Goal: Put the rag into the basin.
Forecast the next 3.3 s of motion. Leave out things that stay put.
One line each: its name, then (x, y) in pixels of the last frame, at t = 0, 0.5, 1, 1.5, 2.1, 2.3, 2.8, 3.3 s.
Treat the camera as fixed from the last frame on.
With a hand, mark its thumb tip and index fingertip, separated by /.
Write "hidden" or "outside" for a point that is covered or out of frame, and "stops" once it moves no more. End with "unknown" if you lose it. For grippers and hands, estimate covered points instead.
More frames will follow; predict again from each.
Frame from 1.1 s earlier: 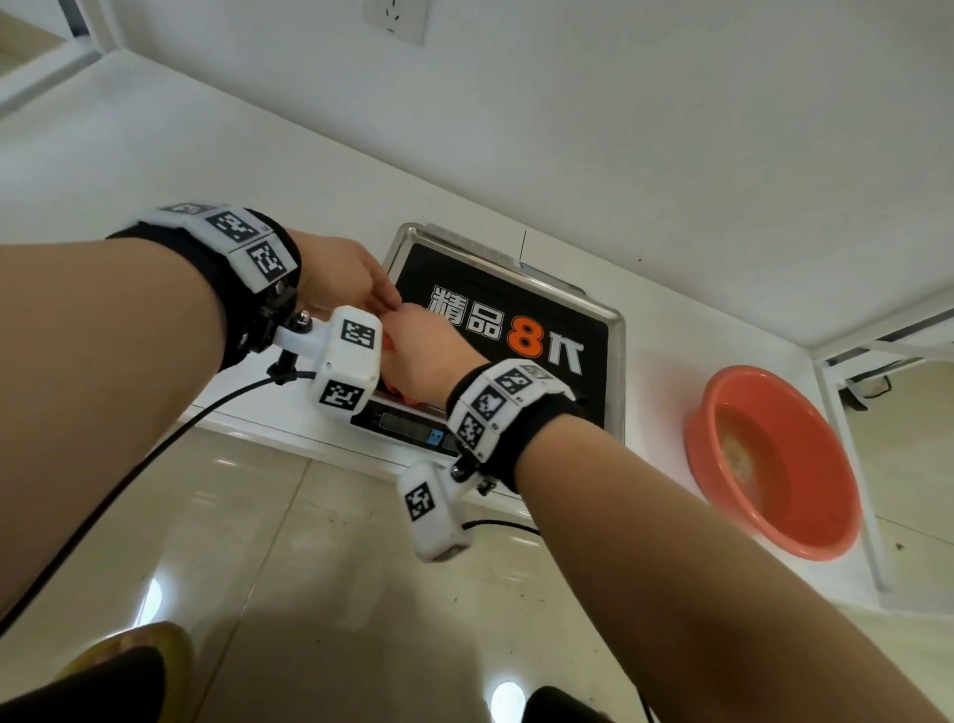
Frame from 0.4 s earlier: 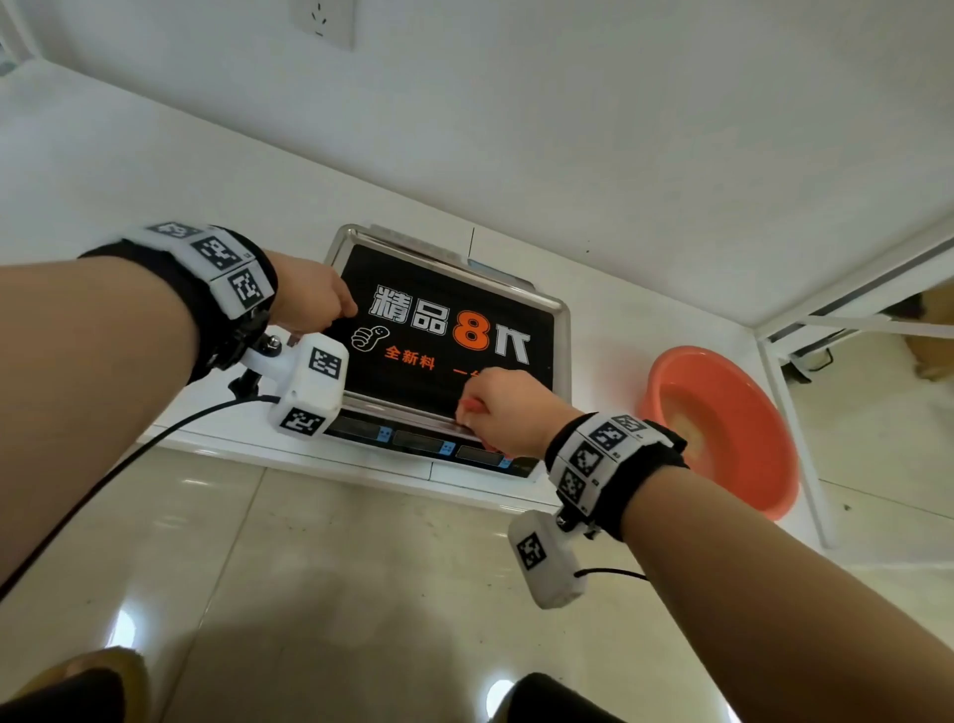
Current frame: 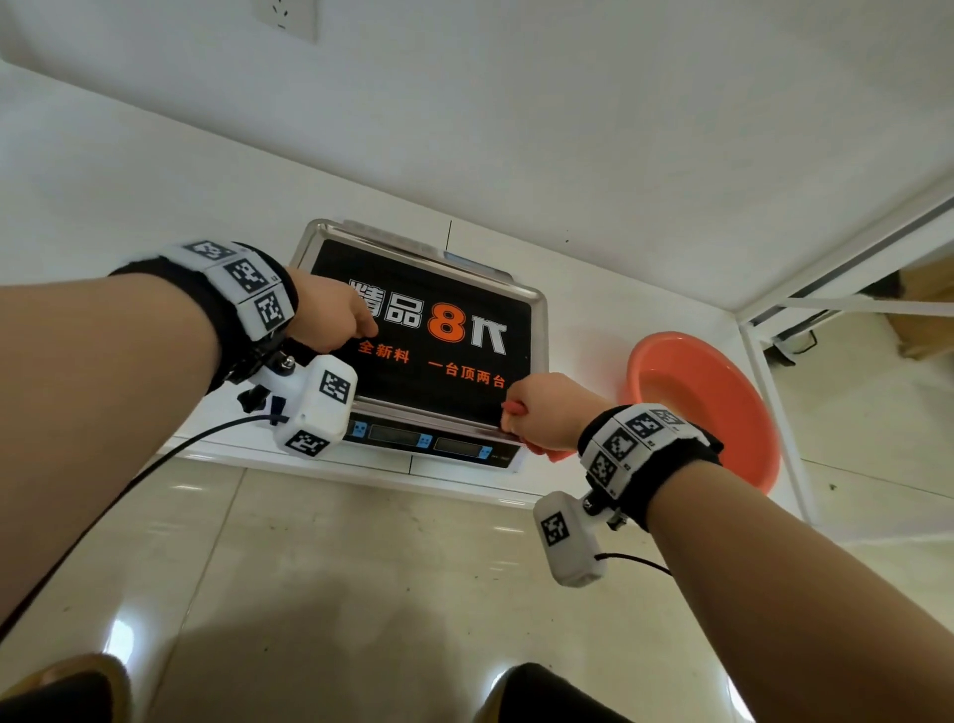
red rag: (531, 428) (557, 391) (529, 372) (536, 443) (505, 425) (504, 426) (567, 413) (630, 372)
left hand: (338, 329)/(375, 324) (393, 349)/(399, 341) (397, 346)/(398, 337) (395, 348)/(401, 339) (395, 348)/(397, 338) (395, 348)/(398, 338) (395, 350)/(396, 338) (397, 351)/(433, 342)
right hand: (510, 410)/(520, 431) (555, 376)/(537, 366) (517, 352)/(510, 355) (510, 418)/(508, 425) (506, 433)/(503, 429) (508, 426)/(503, 429) (555, 402)/(556, 398) (613, 363)/(631, 342)

